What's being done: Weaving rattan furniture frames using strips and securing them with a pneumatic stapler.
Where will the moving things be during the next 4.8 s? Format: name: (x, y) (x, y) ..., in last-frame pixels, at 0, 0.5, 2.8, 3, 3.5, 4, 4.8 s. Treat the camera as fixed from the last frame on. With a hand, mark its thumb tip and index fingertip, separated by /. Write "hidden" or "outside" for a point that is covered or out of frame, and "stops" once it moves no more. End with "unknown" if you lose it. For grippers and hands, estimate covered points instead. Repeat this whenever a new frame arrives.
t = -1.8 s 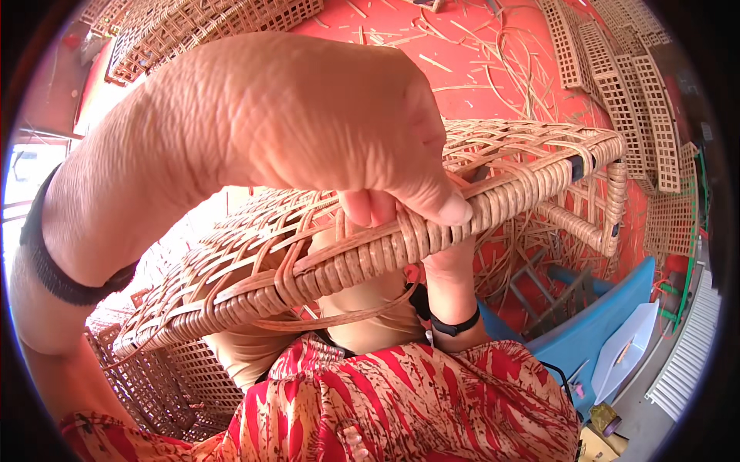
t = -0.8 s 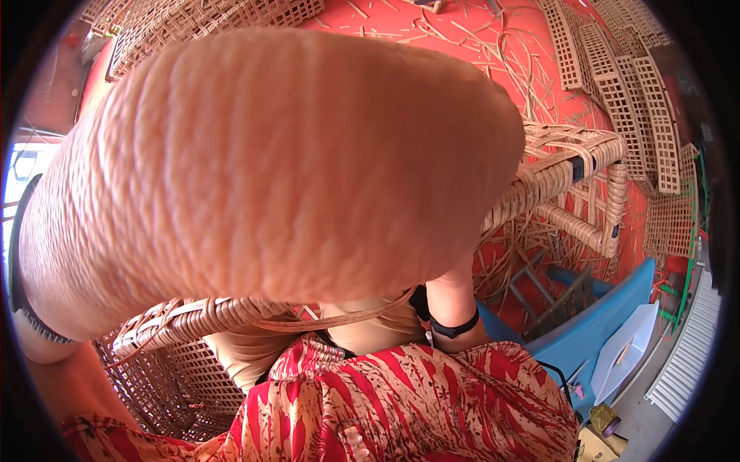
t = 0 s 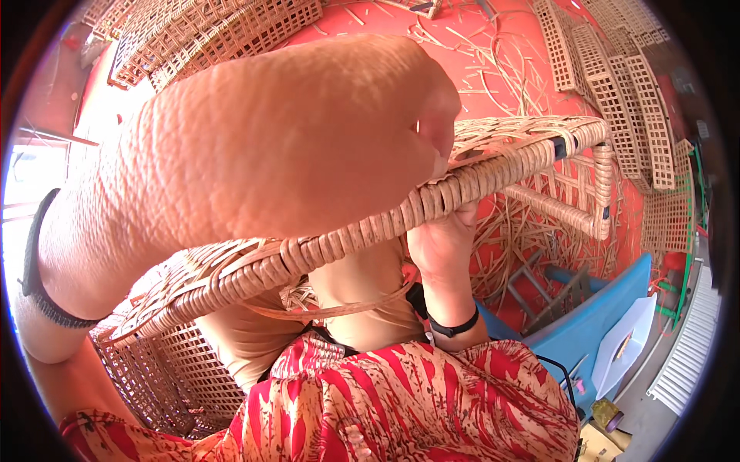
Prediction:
woven rattan basket frame: (416, 202) (481, 248) (421, 302) (417, 277) (380, 336) (377, 357) (367, 371)
long rattan weaving strips: (335, 312) (373, 371) hidden hidden hidden hidden hidden
left hand: (449, 172)/(441, 180) (434, 273)/(454, 242) (400, 366)/(394, 325) (408, 353)/(398, 315) (378, 400)/(376, 378) (359, 401)/(366, 383) (354, 392)/(359, 388)
right hand: (435, 200)/(415, 174) (440, 224)/(421, 215) (413, 292)/(404, 285) (413, 280)/(404, 274) (395, 327)/(408, 288) (395, 354)/(389, 345) (385, 372)/(377, 350)

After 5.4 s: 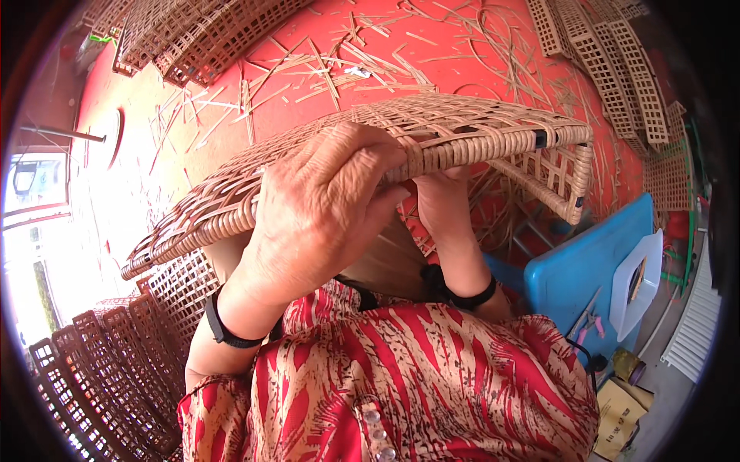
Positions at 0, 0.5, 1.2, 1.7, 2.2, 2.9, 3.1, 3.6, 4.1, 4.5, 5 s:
woven rattan basket frame: (382, 144) (393, 147) (482, 240) (482, 307) (520, 215) (469, 236) (379, 251) (294, 244) (294, 165) (287, 147) (282, 147)
gray pneumatic stapler: hidden hidden (581, 393) (581, 393) (581, 393) (580, 394) (587, 387) (620, 417) (631, 237) (557, 146) (531, 110)
left hand: (390, 191)/(395, 158) (402, 179)/(399, 134) (454, 277)/(481, 248) (461, 308)/(477, 304) (482, 219)/(499, 199) (455, 248)/(482, 238) (419, 270)/(455, 253) (385, 251)/(410, 227) (382, 209)/(394, 162) (369, 192)/(373, 145) (363, 184)/(373, 143)
right hand: (402, 156)/(403, 137) (406, 149)/(406, 126) (455, 236)/(461, 200) (503, 375)/(510, 351) (528, 333)/(534, 313) (576, 404)/(598, 402) (571, 404)/(590, 408) (604, 448)/(626, 440) (602, 359)/(605, 304) (479, 206)/(486, 162) (431, 124)/(467, 128)

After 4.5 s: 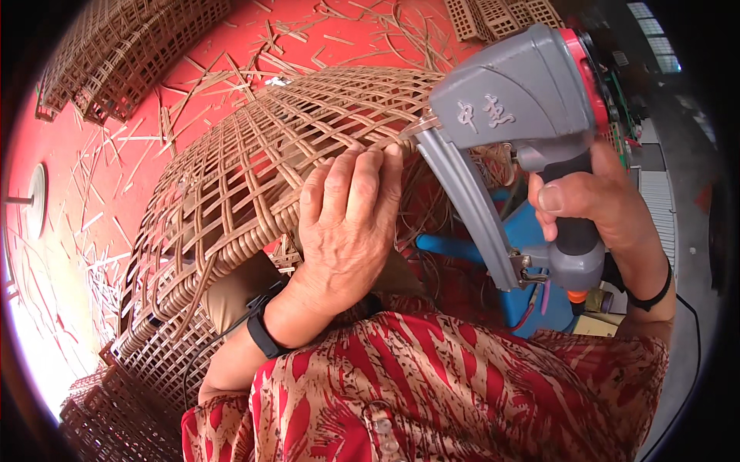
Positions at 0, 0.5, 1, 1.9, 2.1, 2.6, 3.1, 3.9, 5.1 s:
woven rattan basket frame: (277, 162) (264, 163) (254, 164) (235, 177) (227, 179) (231, 177) (217, 194) (223, 251) (219, 249)
gray pneumatic stapler: (538, 133) (517, 104) (506, 79) (476, 57) (465, 53) (473, 53) (451, 58) (505, 111) (476, 105)
left hand: (381, 200)/(387, 149) (370, 193)/(382, 147) (371, 197)/(373, 149) (363, 200)/(360, 152) (359, 199)/(354, 151) (356, 199)/(356, 150) (329, 178)/(331, 148) (389, 202)/(383, 182) (379, 217)/(375, 202)
right hand: (546, 200)/(519, 158) (512, 133)/(510, 132) (488, 67)/(525, 122) (395, 23)/(426, 56) (382, 20)/(407, 44) (375, 24)/(407, 47) (377, 52)/(403, 71) (526, 178)/(552, 210) (442, 160)/(468, 183)

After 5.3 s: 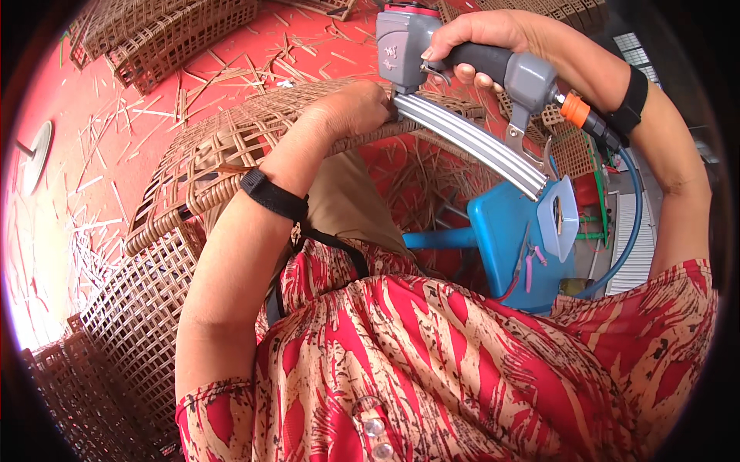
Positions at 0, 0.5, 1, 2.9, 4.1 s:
woven rattan basket frame: (272, 129) (274, 118) (286, 112) (257, 127) (201, 133)
gray pneumatic stapler: (442, 64) (490, 114) (489, 167) (457, 167) (293, 100)
left hand: (386, 115)/(386, 117) (401, 126)/(388, 114) (286, 162)/(295, 143) (246, 179)/(244, 162) (227, 185)/(220, 171)
right hand: (431, 59)/(442, 71) (482, 111)/(483, 122) (498, 203)/(482, 182) (479, 206)/(457, 175) (306, 136)/(322, 129)

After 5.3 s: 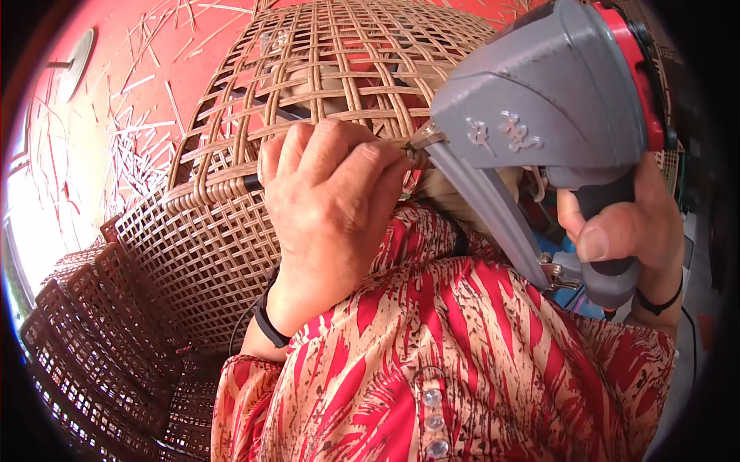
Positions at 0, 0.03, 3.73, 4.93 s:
woven rattan basket frame: (341, 81) (341, 81) (342, 81) (532, 99)
gray pneumatic stapler: (555, 133) (555, 133) hidden (613, 295)
left hand: (390, 169)/(389, 155) (391, 170)/(391, 157) (393, 170)/(366, 106) (499, 134)/(510, 87)

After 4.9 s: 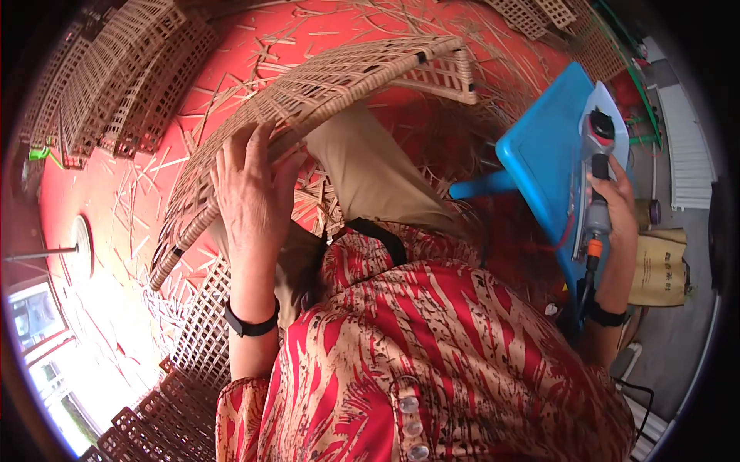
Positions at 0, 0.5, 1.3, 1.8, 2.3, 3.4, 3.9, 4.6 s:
woven rattan basket frame: (295, 110) (378, 64) (210, 64) (176, 39) (190, 30) (203, 33) (200, 26) (191, 33)
gray pneumatic stapler: (597, 173) (590, 175) (590, 191) (477, 30) hidden hidden hidden hidden
long rattan weaving strips: hidden hidden (262, 62) (214, 38) (209, 18) (246, 47) (271, 12) (227, 33)
left hand: (297, 154)/(269, 123) (361, 86)/(343, 67) (201, 13)/(182, 7) (163, 1)/outside outside outside outside (178, 0)/(166, 0)
right hand: (595, 178)/(603, 157) (582, 181)/(601, 160) (598, 195)/(612, 181) (216, 36)/(222, 18) (172, 82)/(170, 85) (262, 89)/(269, 84) outside (229, 25)/(231, 24)

